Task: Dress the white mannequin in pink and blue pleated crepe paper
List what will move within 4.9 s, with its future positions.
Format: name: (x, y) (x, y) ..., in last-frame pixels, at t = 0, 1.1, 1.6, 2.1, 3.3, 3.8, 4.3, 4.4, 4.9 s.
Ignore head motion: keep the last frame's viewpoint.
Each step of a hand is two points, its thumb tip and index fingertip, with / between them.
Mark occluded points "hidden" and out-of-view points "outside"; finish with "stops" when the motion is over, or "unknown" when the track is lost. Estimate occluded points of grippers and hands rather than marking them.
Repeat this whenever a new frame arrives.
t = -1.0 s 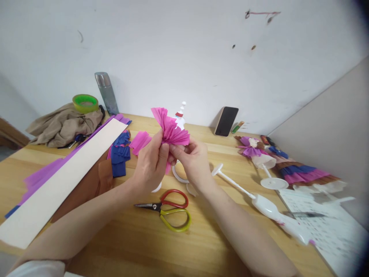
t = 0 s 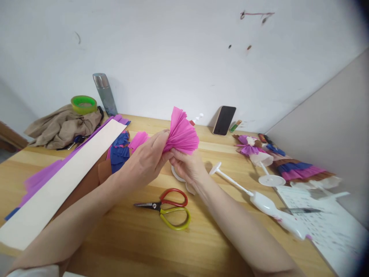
pink pleated crepe paper: (180, 136) (191, 175) (191, 182) (192, 182) (174, 167) (179, 179) (183, 181) (183, 182) (183, 185)
white mannequin on a stand: (164, 146) (166, 172) hidden hidden (152, 173) (155, 187) (159, 188) stops
left hand: (170, 150)/(174, 141) (166, 177)/(177, 179) unknown
right hand: (169, 149)/(173, 149) (195, 155)/(198, 157) (195, 167)/(200, 173) (199, 166)/(197, 168) (194, 166)/(197, 173) (191, 182)/(197, 181) (193, 182)/(198, 180) (193, 181)/(198, 180) (195, 182)/(192, 189)

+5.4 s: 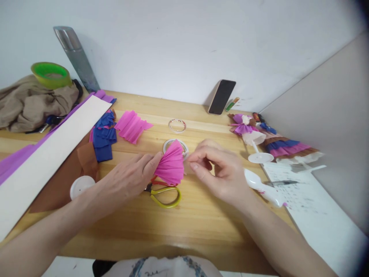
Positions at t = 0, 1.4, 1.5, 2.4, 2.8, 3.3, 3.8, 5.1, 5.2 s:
pink pleated crepe paper: (171, 165) (168, 161) (169, 161) (171, 171) (172, 171) stops
left hand: (145, 170)/(165, 156) (146, 170)/(160, 158) (147, 170)/(161, 158) (144, 174)/(165, 165) (145, 177)/(166, 166) (144, 180)/(166, 169) (144, 176)/(165, 166) (146, 178)/(167, 168) (145, 177)/(168, 168)
right hand: (189, 163)/(188, 168) (189, 166)/(187, 173) (189, 167)/(188, 171) (186, 165)/(185, 168) (184, 169)/(180, 168) (187, 164)/(186, 174) (189, 162)/(186, 167) (185, 164)/(183, 170) (184, 164)/(183, 169)

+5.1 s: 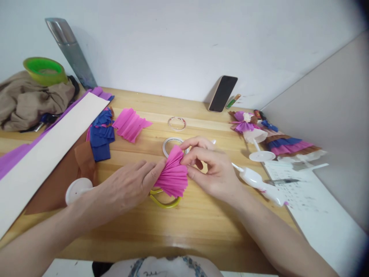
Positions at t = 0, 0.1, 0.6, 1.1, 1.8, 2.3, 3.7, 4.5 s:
pink pleated crepe paper: (172, 174) (173, 174) (172, 174) (172, 180) (165, 166) (138, 148) (146, 151) (141, 154)
white mannequin on a stand: (144, 178) (144, 178) (145, 179) (146, 181) (146, 169) (149, 164) (151, 171) (147, 175)
left hand: (144, 179)/(166, 169) (144, 178)/(167, 169) (144, 180)/(166, 169) (142, 181)/(168, 169) (143, 176)/(164, 150) (149, 151)/(155, 153) (149, 152)/(154, 141) (145, 148)/(151, 146)
right hand: (185, 164)/(183, 170) (184, 165)/(182, 170) (189, 161)/(183, 161) (190, 160)/(175, 165) (193, 146)/(186, 139) unknown

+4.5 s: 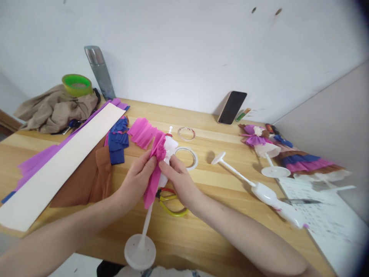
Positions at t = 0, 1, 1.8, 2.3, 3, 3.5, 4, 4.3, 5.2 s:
left hand: (162, 154)/(165, 153) (164, 161)/(166, 154) (157, 153)/(166, 158) (160, 156)/(168, 156) (158, 157)/(167, 161) (160, 160)/(161, 174) (158, 156)/(160, 170) (159, 162)/(165, 156) (162, 162)/(164, 150)
right hand: (158, 160)/(156, 158) (161, 157)/(156, 161) (161, 158)/(154, 160) (157, 160)/(153, 156) (158, 164)/(154, 162) (161, 162)/(155, 156) (158, 165)/(154, 166) (160, 163)/(159, 163) unknown

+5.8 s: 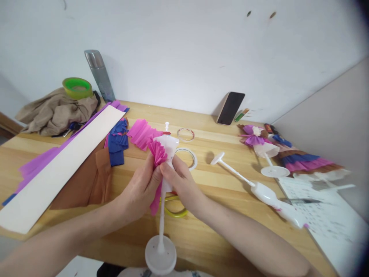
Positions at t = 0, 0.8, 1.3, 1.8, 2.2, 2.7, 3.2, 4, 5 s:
pink pleated crepe paper: (158, 158) (160, 159) (160, 159) (166, 157) (169, 156) (173, 151) (172, 153) (170, 157) (170, 157)
white mannequin on a stand: (166, 183) (169, 183) (167, 183) (172, 176) (176, 174) (176, 174) (176, 175) (175, 176) (176, 172)
left hand: (165, 164)/(168, 160) (168, 164)/(170, 159) (163, 165)/(167, 155) (168, 163)/(157, 140) (164, 148)/(176, 157) (182, 153)/(184, 155) (178, 152)/(185, 154) (176, 150)/(179, 149) (166, 139)/(177, 148)
right hand: (159, 162)/(156, 164) (162, 160)/(162, 166) (163, 160)/(161, 165) (169, 155)/(164, 160) (175, 153)/(166, 157) (177, 149)/(170, 159) (174, 149)/(168, 155) (174, 151)/(164, 155) (177, 147)/(168, 158)

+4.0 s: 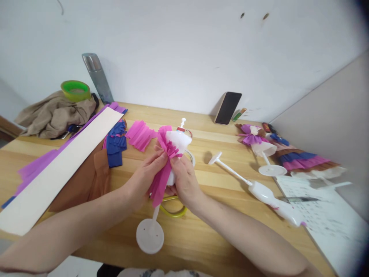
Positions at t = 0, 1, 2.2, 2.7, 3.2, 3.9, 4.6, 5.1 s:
pink pleated crepe paper: (165, 158) (166, 158) (190, 140) (177, 148) (167, 151) (164, 149) (163, 149) (146, 145)
white mannequin on a stand: (171, 176) (172, 172) (196, 161) (182, 162) (173, 165) (167, 169) (166, 169) (149, 159)
left hand: (171, 151)/(175, 150) (162, 140)/(173, 148) (154, 136)/(160, 153) (156, 140)/(162, 151) (168, 148)/(172, 155) (169, 150)/(163, 163) (171, 149)/(167, 157) (156, 146)/(154, 153)
right hand: (169, 152)/(160, 155) (173, 148)/(165, 158) (193, 131)/(181, 133) (180, 134)/(168, 141) (173, 145)/(164, 141) (170, 154)/(156, 147) (170, 151)/(156, 147) (166, 162)/(166, 165)

